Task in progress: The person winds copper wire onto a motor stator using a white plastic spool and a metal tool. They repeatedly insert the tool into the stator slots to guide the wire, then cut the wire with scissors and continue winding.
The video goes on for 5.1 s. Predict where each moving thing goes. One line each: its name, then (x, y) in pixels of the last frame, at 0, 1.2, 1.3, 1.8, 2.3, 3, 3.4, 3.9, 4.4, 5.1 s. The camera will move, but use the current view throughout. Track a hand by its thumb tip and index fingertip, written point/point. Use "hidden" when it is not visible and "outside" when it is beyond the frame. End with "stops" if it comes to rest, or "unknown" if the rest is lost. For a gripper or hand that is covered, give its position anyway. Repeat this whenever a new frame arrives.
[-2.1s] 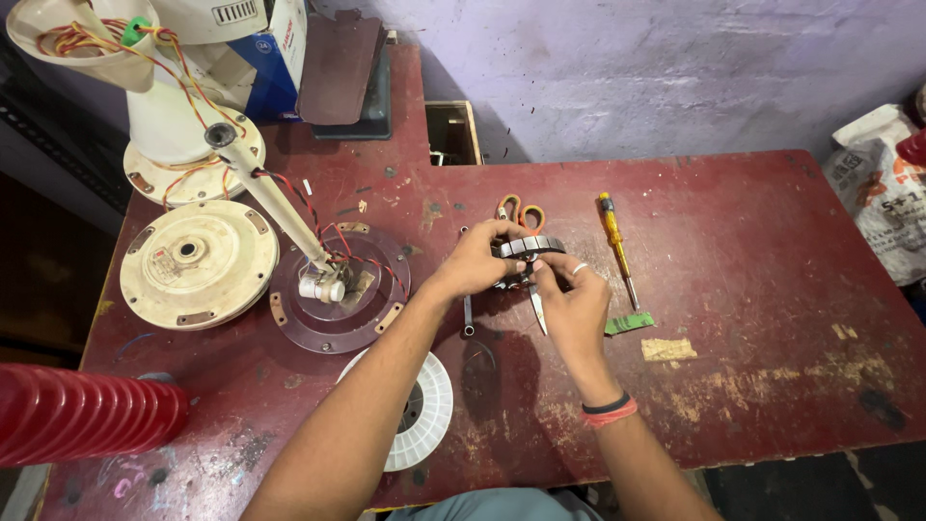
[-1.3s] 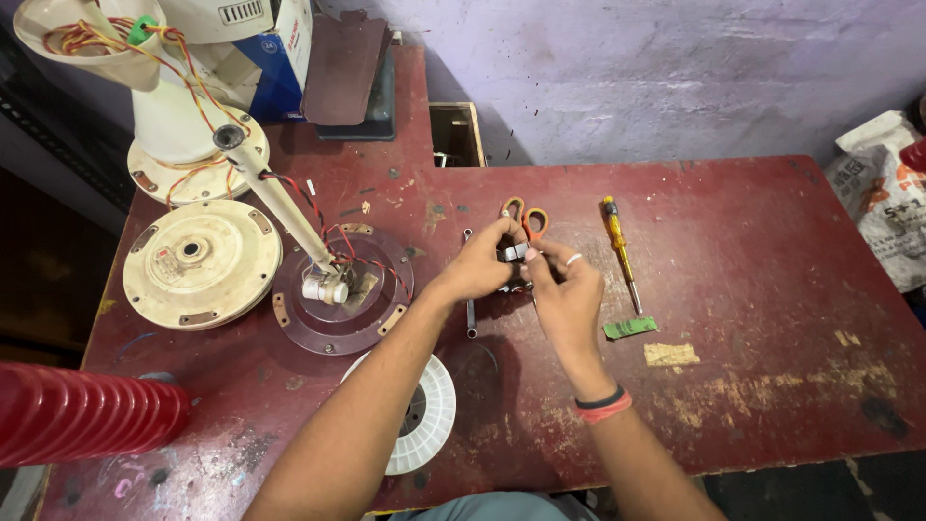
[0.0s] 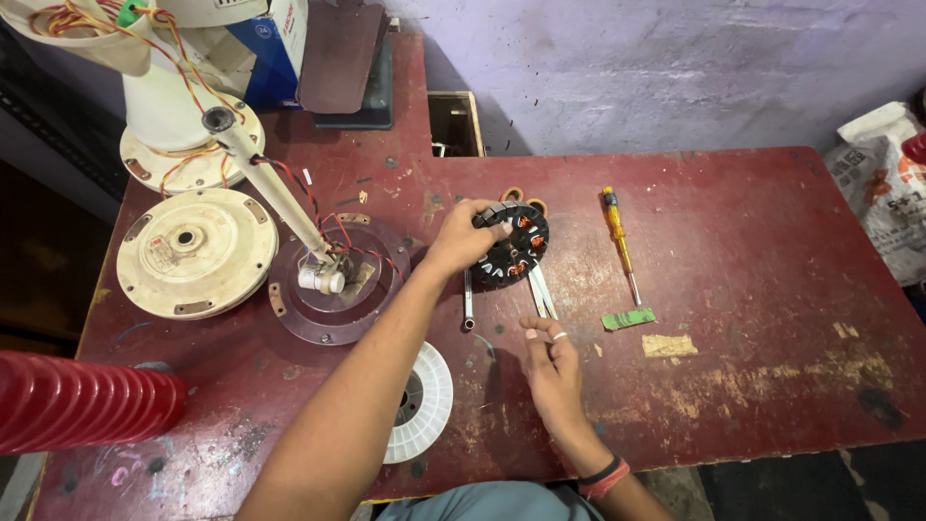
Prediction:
black round motor stator: (508, 245) (510, 245) (510, 245) (510, 243) (511, 244) (512, 245) (517, 246) (519, 246) (518, 244) (526, 251)
thin copper wire: (519, 298) (527, 269) (526, 269) (524, 267) (521, 265) (540, 326) (527, 259) (529, 292) (531, 321) (533, 299)
left hand: (506, 229)/(500, 210) (500, 226)/(500, 206) (501, 226)/(500, 207) (503, 227)/(502, 206) (503, 227)/(501, 209) (506, 227)/(504, 209) (510, 238)/(510, 214) (513, 240)/(517, 215) (510, 232)/(509, 206) (518, 246)/(528, 221)
right hand: (530, 333)/(520, 324) (548, 276)/(539, 264) (535, 249)/(528, 245) (516, 228)/(512, 237) (540, 295)/(533, 305) (569, 415)/(561, 420) (546, 261)/(538, 255) (527, 253)/(523, 258) (549, 403)/(543, 411) (545, 337)/(536, 337)

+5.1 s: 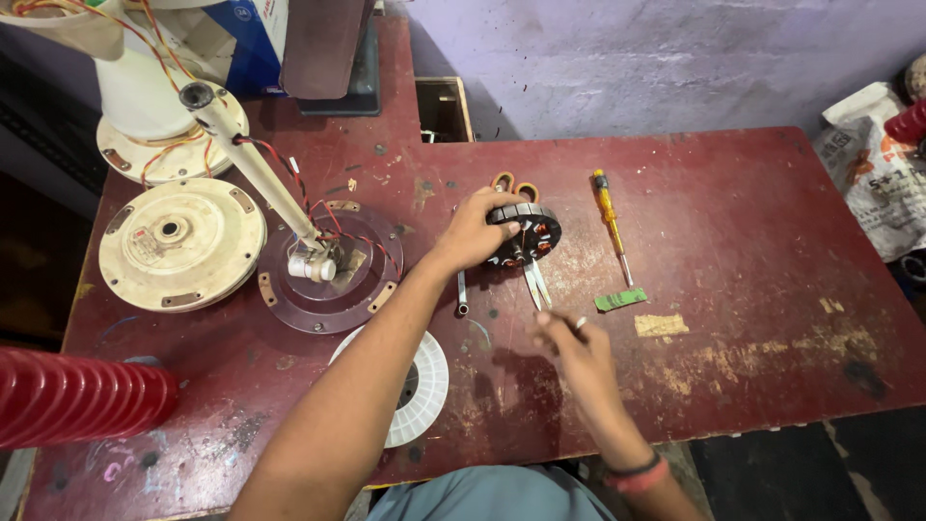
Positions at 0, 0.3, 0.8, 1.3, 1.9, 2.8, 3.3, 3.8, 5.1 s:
thin copper wire: (531, 282) hidden hidden hidden hidden (516, 262) (525, 293) (529, 296) hidden
left hand: (515, 230)/(524, 204) (512, 238)/(525, 202) (510, 241)/(527, 209) (510, 234)/(525, 198) (507, 243)/(522, 210) (512, 240)/(522, 205) (507, 231)/(520, 198) (505, 221)/(510, 186) (501, 211)/(503, 184)
right hand: (543, 320)/(534, 320) (517, 271)/(515, 266) (532, 245)/(529, 240) (534, 225)/(532, 220) (514, 255)/(512, 242) (522, 278)/(517, 266) (535, 337)/(527, 330) (539, 351)/(533, 355) (527, 216)/(516, 226)

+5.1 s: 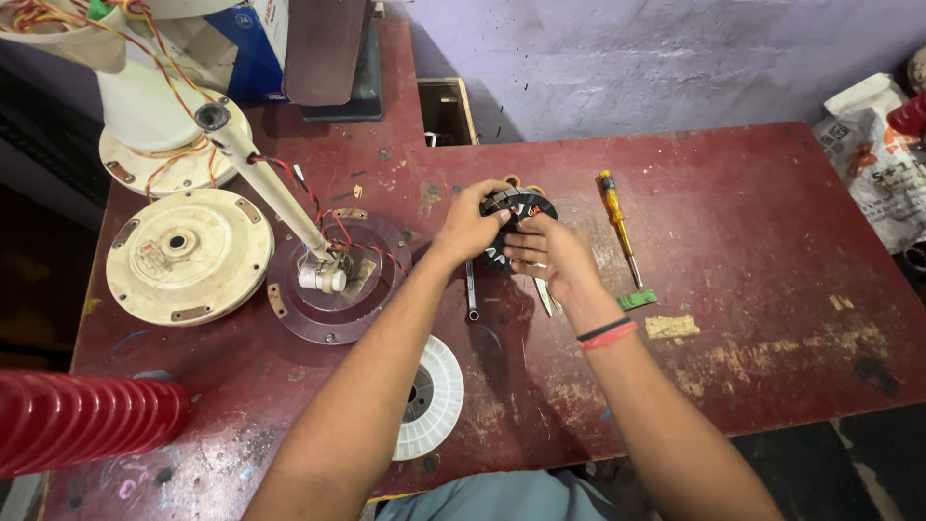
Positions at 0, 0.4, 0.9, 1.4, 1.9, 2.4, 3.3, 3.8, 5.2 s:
thin copper wire: hidden hidden (520, 240) (541, 330) hidden hidden hidden hidden hidden
left hand: (505, 214)/(507, 186) (505, 215)/(508, 187) (503, 215)/(504, 189) (503, 218)/(505, 189) (503, 220)/(506, 191) (501, 218)/(502, 190) (500, 220)/(504, 191) (510, 240)/(530, 207) (502, 246)/(529, 197)
right hand: (532, 219)/(521, 228) (526, 220)/(523, 222) (528, 258)/(528, 265) (573, 431)/(563, 436) (563, 261)/(547, 261) (531, 242)/(521, 245) (574, 394)/(552, 391) (533, 270)/(532, 265) (538, 209)/(531, 201)

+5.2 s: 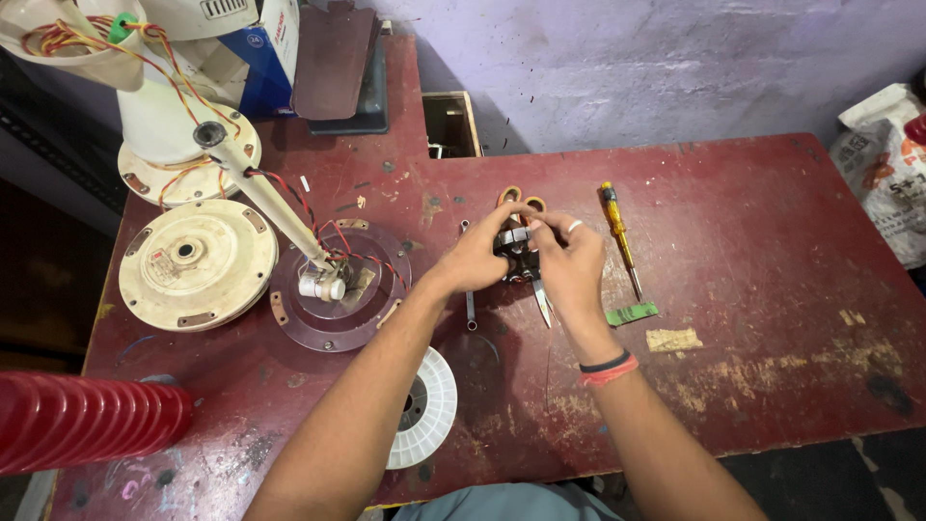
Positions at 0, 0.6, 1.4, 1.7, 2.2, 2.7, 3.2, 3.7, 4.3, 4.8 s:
thin copper wire: hidden (519, 273) (543, 313) (560, 323) (563, 328) hidden hidden hidden (549, 313) (560, 340)
left hand: (502, 259)/(528, 211) (506, 257)/(524, 226) (501, 243)/(504, 209) (498, 242)/(503, 208) (495, 239)/(506, 214) (511, 225)/(506, 212) (507, 226)/(506, 213) (507, 227)/(504, 214) (505, 228)/(503, 215) (507, 230)/(500, 205)
right hand: (536, 223)/(530, 215) (526, 292)/(521, 288) (559, 363)/(554, 365) (593, 383)/(585, 384) (617, 420)/(605, 418) (556, 240)/(541, 248) (525, 231)/(525, 235) (523, 245)/(521, 247) (578, 379)/(568, 387) (612, 447)/(597, 444)

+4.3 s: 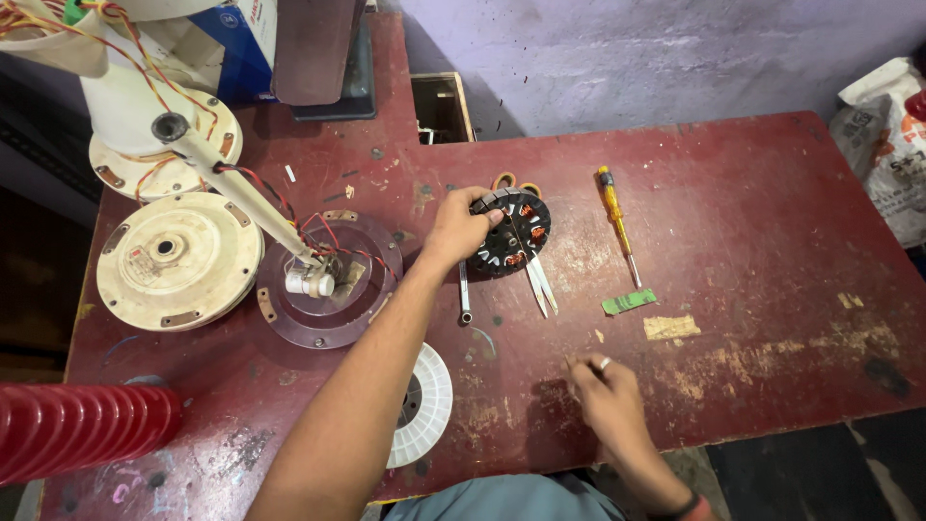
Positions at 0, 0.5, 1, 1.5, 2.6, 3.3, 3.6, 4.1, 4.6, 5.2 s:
white plastic spool: (392, 405) (392, 405) (392, 405) (393, 384) (403, 360) (388, 406) stops
thin copper wire: (544, 300) (556, 326) (519, 374) (442, 443) (475, 327) (472, 365) (472, 367) (472, 371) (472, 374) (470, 365)
left hand: (499, 213)/(496, 199) (501, 215)/(493, 189) (452, 311)/(444, 284) (433, 436)/(410, 333) (413, 424)/(445, 347) (419, 473)/(439, 384) (478, 281)/(467, 222) (493, 212)/(492, 192) (508, 232)/(516, 210) (508, 243)/(517, 219)
right hand: (574, 366)/(565, 374) (608, 431)/(593, 428) (535, 399)/(533, 386) (434, 492)/(441, 478) (508, 319)/(501, 312) (503, 334)/(504, 319) (567, 273)/(575, 261) (550, 254)/(555, 250) (546, 239)/(537, 244) (544, 220)/(536, 222)

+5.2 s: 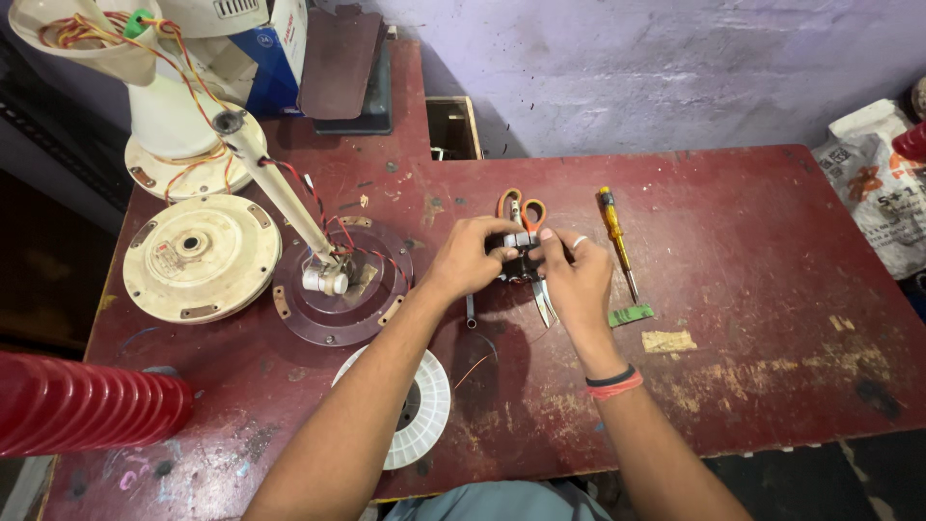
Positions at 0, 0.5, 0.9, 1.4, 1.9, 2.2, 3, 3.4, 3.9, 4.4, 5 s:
thin copper wire: (472, 369) (476, 386) (472, 381) (471, 383) (476, 382) (518, 287) (527, 290) (526, 294) (530, 327) hidden hidden
left hand: (512, 254)/(521, 232) (507, 256)/(517, 232) (505, 250)/(514, 226) (505, 249)/(513, 226) (506, 248)/(511, 227) (506, 240)/(512, 218) (503, 231)/(507, 207) (498, 227)/(502, 208) stops
right hand: (546, 233)/(539, 235) (513, 269)/(511, 259) (518, 266)/(515, 255) (518, 267)/(514, 254) (510, 272)/(510, 261) (522, 306)/(517, 302) (541, 327)/(527, 317) (539, 328)/(523, 327) (539, 377)/(523, 376) (543, 388)/(524, 394) (527, 226)/(521, 233)

